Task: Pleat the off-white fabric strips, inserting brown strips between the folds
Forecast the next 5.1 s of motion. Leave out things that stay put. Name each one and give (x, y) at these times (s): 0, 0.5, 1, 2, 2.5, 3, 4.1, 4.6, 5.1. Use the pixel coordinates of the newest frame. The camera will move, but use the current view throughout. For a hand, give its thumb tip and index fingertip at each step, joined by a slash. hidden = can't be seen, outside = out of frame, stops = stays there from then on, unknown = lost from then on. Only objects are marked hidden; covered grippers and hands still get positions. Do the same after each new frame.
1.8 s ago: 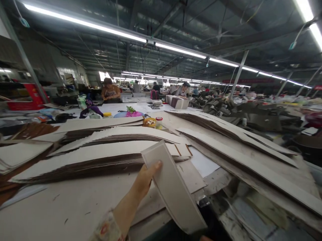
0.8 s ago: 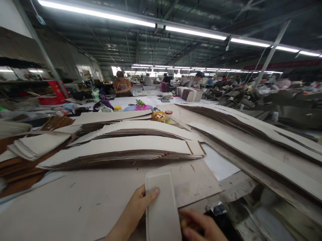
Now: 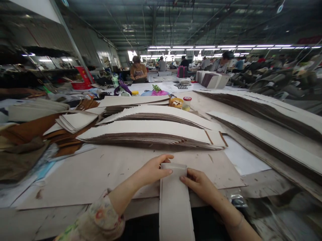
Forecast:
left hand: (172, 172)/(174, 160) (168, 170)/(177, 163) (172, 167)/(180, 166) (176, 173)/(180, 171) (168, 170)/(169, 166) (167, 172)/(167, 168) (165, 174)/(163, 167) (167, 172)/(163, 167) (167, 175)/(166, 170)
right hand: (181, 177)/(180, 180) (181, 180)/(178, 177) (180, 180)/(178, 176) (183, 174)/(181, 161) (180, 173)/(172, 160) (179, 173)/(168, 166) (172, 180)/(172, 166) (172, 179)/(178, 158) (172, 179)/(180, 157)

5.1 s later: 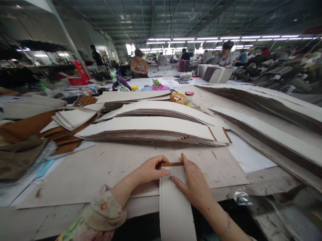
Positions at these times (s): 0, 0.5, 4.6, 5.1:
single off-white fabric strip: (176, 209) (177, 208) (166, 125) (162, 126)
left hand: (169, 173)/(168, 167) (171, 172)/(170, 170) (112, 126)/(110, 120) (112, 124)/(115, 122)
right hand: (174, 177)/(183, 155) (182, 171)/(180, 161) unknown

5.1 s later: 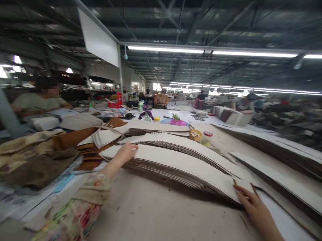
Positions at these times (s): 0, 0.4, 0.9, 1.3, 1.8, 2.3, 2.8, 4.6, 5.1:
single off-white fabric strip: (180, 163) (179, 160) (172, 158) stops
bundle of off-white fabric strips: (282, 184) (282, 184) outside outside outside outside outside hidden (188, 220)
left hand: (136, 150)/(138, 149) (137, 147)/(138, 148) (190, 205)/(198, 203) (202, 229)/(208, 234) (200, 230)/(209, 238) outside (320, 231)/(317, 220) unknown

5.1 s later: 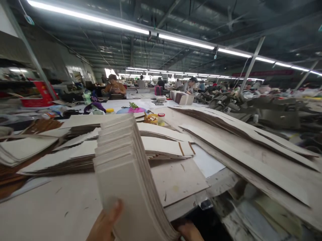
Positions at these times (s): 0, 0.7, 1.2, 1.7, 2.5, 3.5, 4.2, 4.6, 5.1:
bundle of off-white fabric strips: (130, 184) (150, 212) (147, 223) (147, 223) (147, 221) (149, 223) (148, 223) (146, 224) (145, 226)
left hand: (117, 199)/(129, 193) (146, 216)/(151, 211) (140, 212)/(132, 185) (142, 214)/(138, 189) (140, 215)/(142, 207) (150, 207)/(157, 202) (151, 209)/(156, 203) (139, 215)/(140, 206) (137, 216)/(138, 209)
right hand: (170, 240)/(168, 229) (167, 234)/(162, 236) (172, 218)/(172, 221) (155, 209)/(156, 201) (158, 212)/(160, 195) (157, 214)/(154, 215) (159, 208)/(154, 192) (157, 209)/(146, 198) (156, 211)/(139, 208)

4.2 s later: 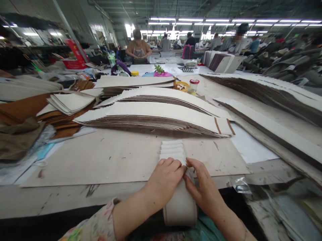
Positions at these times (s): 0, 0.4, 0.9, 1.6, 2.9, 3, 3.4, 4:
left hand: (181, 175)/(186, 171) (170, 177)/(171, 170) (168, 177)/(168, 172) (158, 182)/(164, 174) (167, 157)/(169, 155) (172, 158)/(174, 152) (176, 164)/(186, 154) (176, 163)/(184, 165)
right hand: (190, 177)/(187, 162) (188, 177)/(177, 165) (187, 179)/(169, 171) (173, 183)/(167, 171) (174, 187)/(170, 172) (174, 187)/(170, 172) (176, 184)/(172, 172) (180, 181)/(175, 172)

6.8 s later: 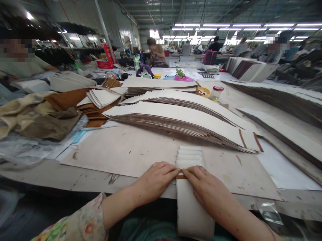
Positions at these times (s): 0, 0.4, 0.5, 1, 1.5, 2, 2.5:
left hand: (171, 181)/(181, 174) (174, 158)/(172, 162) (176, 158)/(173, 161) (190, 163)/(186, 162) (200, 167)/(209, 158) (196, 165)/(202, 167) (199, 169)/(203, 171)
right hand: (196, 183)/(183, 174) (202, 182)/(188, 173) (202, 183)/(189, 173) (202, 185)/(191, 173) (201, 183)/(191, 174) (201, 182)/(194, 176) (200, 182)/(194, 177)

